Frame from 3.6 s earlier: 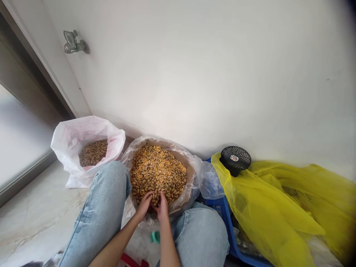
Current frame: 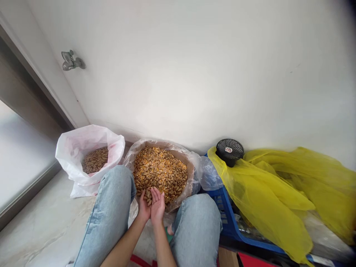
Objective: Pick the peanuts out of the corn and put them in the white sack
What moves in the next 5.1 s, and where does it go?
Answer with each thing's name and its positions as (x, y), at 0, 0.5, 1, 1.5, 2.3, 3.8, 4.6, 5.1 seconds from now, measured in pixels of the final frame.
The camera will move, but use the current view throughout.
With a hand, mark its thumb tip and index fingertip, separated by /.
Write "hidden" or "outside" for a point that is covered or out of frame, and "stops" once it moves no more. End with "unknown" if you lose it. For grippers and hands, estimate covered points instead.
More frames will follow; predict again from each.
right hand: (163, 193)/(155, 189) (164, 190)/(171, 185) (149, 190)/(154, 179) (156, 190)/(154, 181) (158, 191)/(154, 187) (154, 184)/(158, 175) (157, 167)/(157, 168) (170, 174)/(167, 173)

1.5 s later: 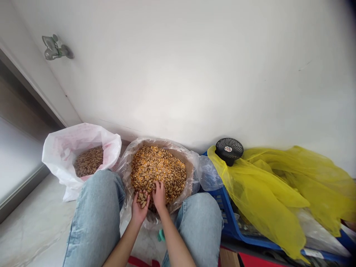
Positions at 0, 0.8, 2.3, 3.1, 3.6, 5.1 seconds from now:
handful of peanuts: hidden hidden hidden hidden (165, 181) (165, 191)
right hand: (156, 191)/(154, 182) (158, 194)/(154, 190) (154, 186)/(158, 176) (157, 168)/(156, 168) (170, 175)/(167, 175) (168, 183)/(167, 184)

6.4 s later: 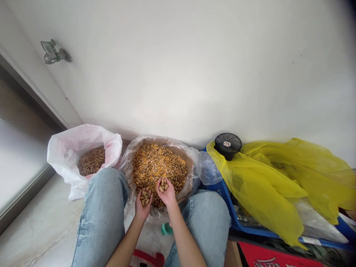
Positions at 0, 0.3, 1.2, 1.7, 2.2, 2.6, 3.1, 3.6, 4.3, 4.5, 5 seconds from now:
handful of peanuts: (145, 197) (145, 197) (147, 196) (150, 199) (147, 197) (149, 197) (149, 198) (150, 197) (149, 197) (149, 197) (137, 173)
left hand: (143, 192)/(144, 190) (143, 192)/(143, 190) (145, 190)/(145, 187) (146, 192)/(148, 190) (145, 191)/(145, 188) (146, 191)/(146, 189) (146, 191)/(147, 188) (146, 190)/(147, 188) (146, 191)/(146, 188) (145, 190)/(146, 188) (133, 168)/(133, 167)
right hand: (165, 179)/(165, 179) (166, 178)/(164, 176) (164, 184)/(161, 179) (161, 194)/(156, 189) (163, 192)/(156, 185) (163, 192)/(156, 186) (166, 191)/(160, 186) (168, 190)/(162, 186) (169, 190)/(164, 188) (170, 191)/(165, 188) (170, 193)/(167, 190)

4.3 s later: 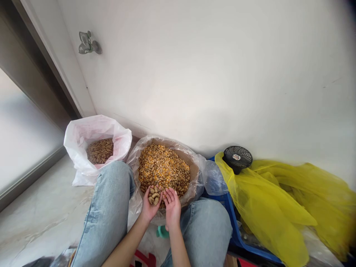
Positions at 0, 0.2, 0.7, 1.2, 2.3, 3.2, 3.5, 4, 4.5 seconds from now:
handful of peanuts: (154, 196) (154, 196) (148, 170) hidden hidden hidden hidden hidden hidden
left hand: (151, 189)/(152, 187) (151, 189)/(152, 187) (144, 165)/(144, 164) (91, 137)/(100, 134) (149, 200)/(148, 195) (149, 196)/(151, 193) stops
right hand: (175, 193)/(170, 189) (176, 193)/(172, 190) (176, 195)/(172, 192) (176, 197)/(173, 194) (159, 198)/(157, 191) (160, 203)/(161, 194) (161, 202)/(160, 197) (161, 196)/(161, 194) (172, 193)/(171, 190)

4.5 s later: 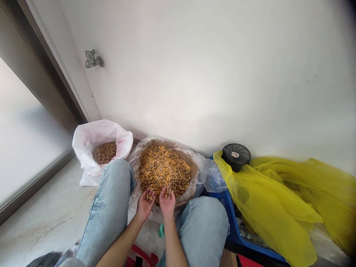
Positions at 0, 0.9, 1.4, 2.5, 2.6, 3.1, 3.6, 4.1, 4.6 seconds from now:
right hand: (170, 190)/(169, 187) (166, 192)/(164, 191) (168, 190)/(165, 189) (163, 189)/(160, 190) (163, 189)/(159, 190) (161, 188)/(158, 189) (158, 195)/(152, 193) (171, 185)/(177, 178) (175, 186)/(175, 172)

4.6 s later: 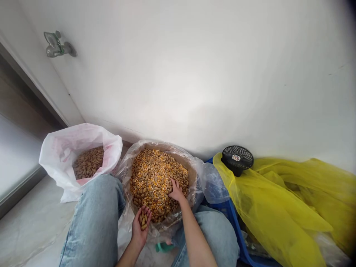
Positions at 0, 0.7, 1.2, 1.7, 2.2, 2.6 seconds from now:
handful of peanuts: hidden (172, 195) (168, 200) (166, 202) stops
right hand: (171, 196)/(171, 179) (174, 189)/(174, 185) (175, 195)/(171, 191) (174, 196)/(170, 190) (172, 196)/(167, 193) (171, 196)/(167, 193)

